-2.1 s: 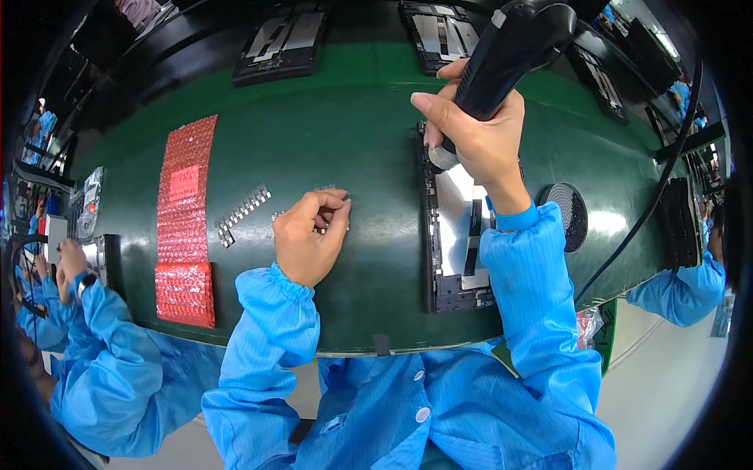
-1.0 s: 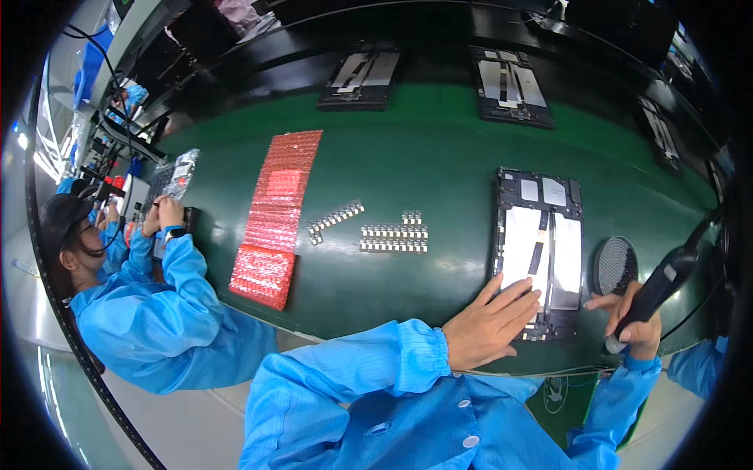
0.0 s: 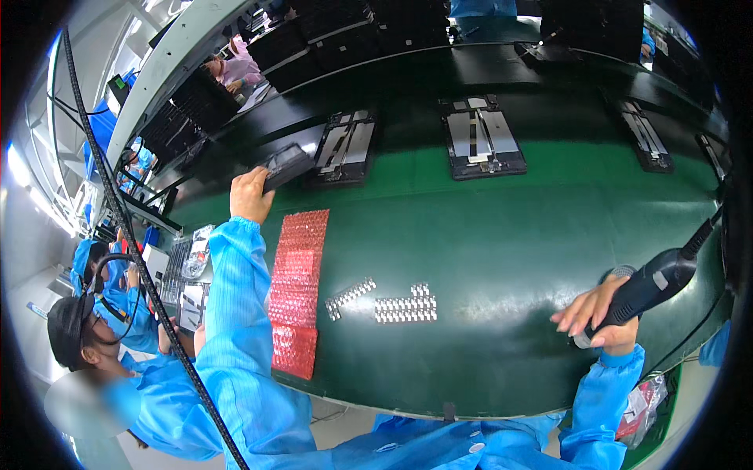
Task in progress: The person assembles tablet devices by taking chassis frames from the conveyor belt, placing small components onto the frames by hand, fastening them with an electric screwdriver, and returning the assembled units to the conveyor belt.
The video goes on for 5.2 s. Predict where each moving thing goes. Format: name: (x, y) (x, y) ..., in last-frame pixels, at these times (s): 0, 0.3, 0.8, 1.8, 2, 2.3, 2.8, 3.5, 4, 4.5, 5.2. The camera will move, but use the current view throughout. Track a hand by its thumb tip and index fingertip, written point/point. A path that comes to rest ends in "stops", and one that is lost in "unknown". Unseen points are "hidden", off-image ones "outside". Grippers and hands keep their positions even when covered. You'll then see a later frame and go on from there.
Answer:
black electric screwdriver: (647, 288) (647, 282) (642, 276) (686, 236) (679, 239) (676, 242) (667, 239) (650, 278) (565, 228) (550, 225) (607, 244)
black tablet chassis: (286, 167) (266, 187) (266, 187) (266, 187) (266, 187) (266, 187) (266, 187) (266, 187) (266, 187) (266, 187) hidden
black tablet chassis: (482, 137) (482, 137) (468, 132) (547, 283) (546, 311) (546, 311) (535, 309) (528, 312) stops
left hand: (271, 193)/(268, 171) (235, 180)/(230, 172) (465, 182)/(472, 164) (493, 360)/(518, 341) (502, 353)/(509, 325) (518, 320)/(522, 312) (520, 323)/(523, 317) (492, 295)/(487, 291) (495, 288)/(483, 288) (492, 289)/(484, 291) (404, 296)/(399, 276)
right hand: (593, 345)/(601, 321) (594, 335)/(602, 313) (592, 329)/(599, 283) (651, 242)/(657, 234) (638, 246)/(650, 235) (634, 249)/(648, 237) (627, 247)/(640, 237) (580, 289)/(607, 255) (492, 264)/(512, 235) (484, 256)/(501, 234) (514, 276)/(539, 241)

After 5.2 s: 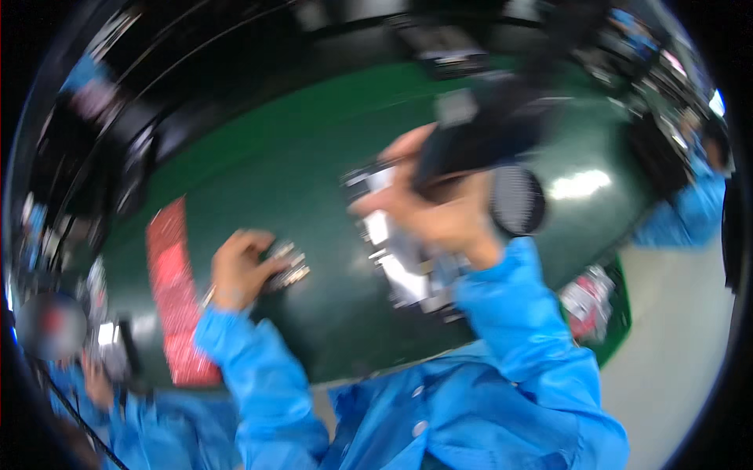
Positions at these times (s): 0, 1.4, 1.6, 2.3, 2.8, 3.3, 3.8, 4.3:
black electric screwdriver: (482, 129) (558, 114) (558, 118) (426, 101) (406, 104) (395, 112) (565, 150) (540, 164)
black tablet chassis: (406, 241) (406, 241) (406, 241) (406, 241) (406, 241) (406, 241) (351, 201) (228, 115)
wide strip of small metal components: (286, 268) (266, 269) stops
left hand: (277, 263)/(265, 244) (349, 256)/(338, 257) (350, 256)/(339, 257) (324, 225)/(325, 214) (318, 228)/(331, 216) (437, 323)/(436, 297) (392, 282)/(371, 254) (241, 160)/(240, 155)
right hand: (363, 198)/(386, 149) (500, 131)/(517, 118) (499, 133)/(516, 123) (347, 163)/(363, 128) (339, 158)/(356, 135) (331, 175)/(344, 148) (481, 157)/(509, 130) (464, 188)/(489, 161)

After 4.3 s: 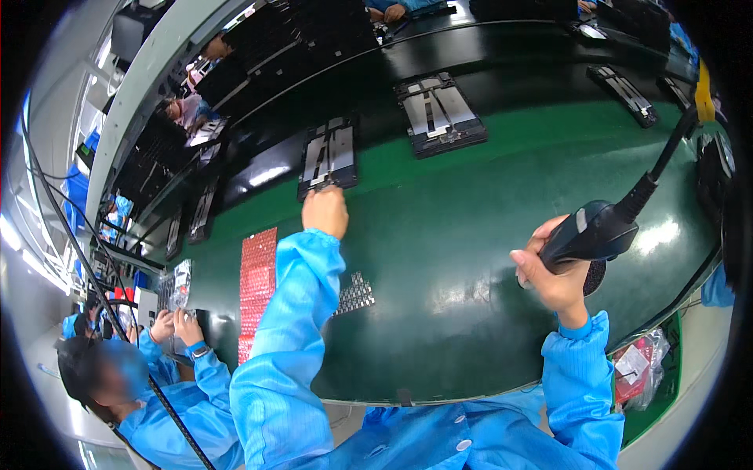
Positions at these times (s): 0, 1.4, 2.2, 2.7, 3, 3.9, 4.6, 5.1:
black electric screwdriver: (586, 235) (652, 195) (632, 184) (628, 207) (567, 195) (452, 179) (608, 177) (636, 179)
black tablet chassis: (328, 156) (284, 168) stops
black tablet chassis: (440, 113) (489, 276) stops
wide strip of small metal components: (354, 296) (354, 296) (354, 296) (354, 296) (354, 296) (354, 296) (364, 301) (369, 297)
left hand: (338, 203)/(338, 198) (479, 367)/(483, 342) (434, 306)/(431, 297) (437, 283)/(435, 279) (444, 254)/(439, 253) (440, 252)/(437, 250) (370, 287)/(361, 275) (373, 285)/(367, 282)
right hand: (517, 254)/(540, 231) (601, 200)/(613, 191) (583, 198)/(598, 191) (567, 210)/(586, 194) (486, 222)/(505, 197) (401, 226)/(411, 205) (537, 209)/(554, 189) (589, 183)/(603, 175)

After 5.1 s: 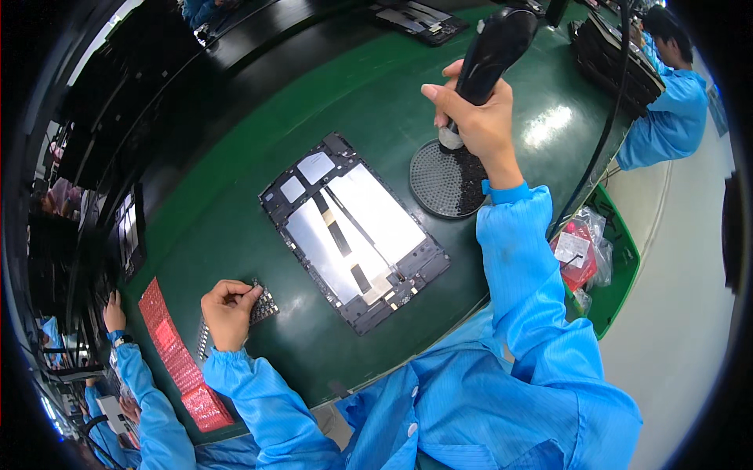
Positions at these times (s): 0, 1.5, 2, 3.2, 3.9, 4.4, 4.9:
black electric screwdriver: (488, 65) (244, 132) (246, 127) (461, 53) (525, 57) (506, 78) (523, 65)
black tablet chassis: (353, 231) (353, 231) (353, 231) (205, 149) (171, 187) stops
black tablet chassis: (420, 20) (420, 20) (420, 20) (420, 20) (420, 20) (337, 49) (320, 140)
left hand: (256, 291)/(249, 292) (293, 260)/(286, 257) (286, 281)/(286, 267) (215, 179)/(202, 171) (289, 133)/(266, 115) (336, 87)/(326, 67) (299, 221)/(305, 176)
right hand: (428, 89)/(445, 75) (220, 201)/(227, 175) (221, 190)/(231, 163) (409, 85)/(427, 74) (443, 81)/(463, 64) (448, 94)/(461, 86) (455, 90)/(468, 74)

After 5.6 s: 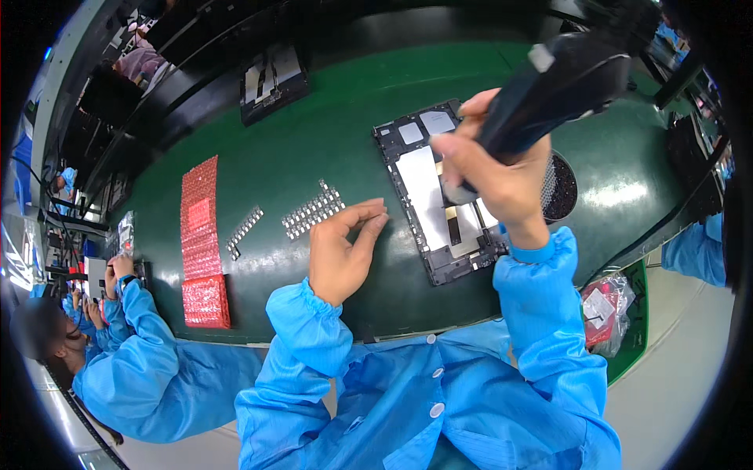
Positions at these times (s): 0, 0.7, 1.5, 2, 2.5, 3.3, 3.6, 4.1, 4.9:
black electric screwdriver: (539, 103) (513, 92) (451, 76) (445, 73) (465, 62) (432, 75) (436, 72) (438, 75) (442, 69)
left hand: (376, 219)/(379, 209) (403, 181)/(397, 179) (401, 176)/(396, 176) (399, 175)/(395, 173) (401, 172)/(400, 174) (402, 174)/(391, 181) (403, 174)/(392, 181) (402, 195)/(397, 183) (396, 181)/(390, 177)
right hand: (440, 144)/(461, 110) (421, 135)/(441, 110) (376, 120)/(395, 98) (386, 117)/(401, 97) (388, 112)/(406, 90) (366, 120)/(384, 102) stops

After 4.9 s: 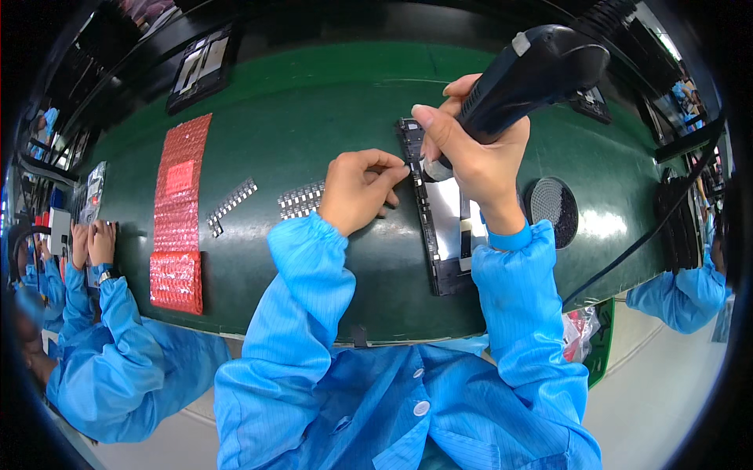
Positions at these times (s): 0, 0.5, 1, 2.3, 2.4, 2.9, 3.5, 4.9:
black electric screwdriver: (515, 88) (491, 85) (480, 92) (614, 149) (610, 145) (608, 145) (612, 150) (547, 95)
wide strip of small metal components: (302, 200) (302, 200) (302, 200) (300, 207) (306, 206) (292, 206) (280, 207) (280, 207)
left hand: (412, 181)/(405, 175) (413, 176)/(405, 181) (404, 174)/(400, 176) (341, 186)/(337, 177) (349, 180)/(344, 175) (388, 208)/(383, 205) (435, 318)/(427, 321) (380, 196)/(382, 190)
right hand: (418, 114)/(440, 96) (411, 115)/(432, 98) (401, 124)/(422, 107) (566, 141)/(581, 138) (561, 139)/(576, 138) (559, 140)/(573, 138) (561, 141)/(575, 139) (465, 103)/(484, 90)

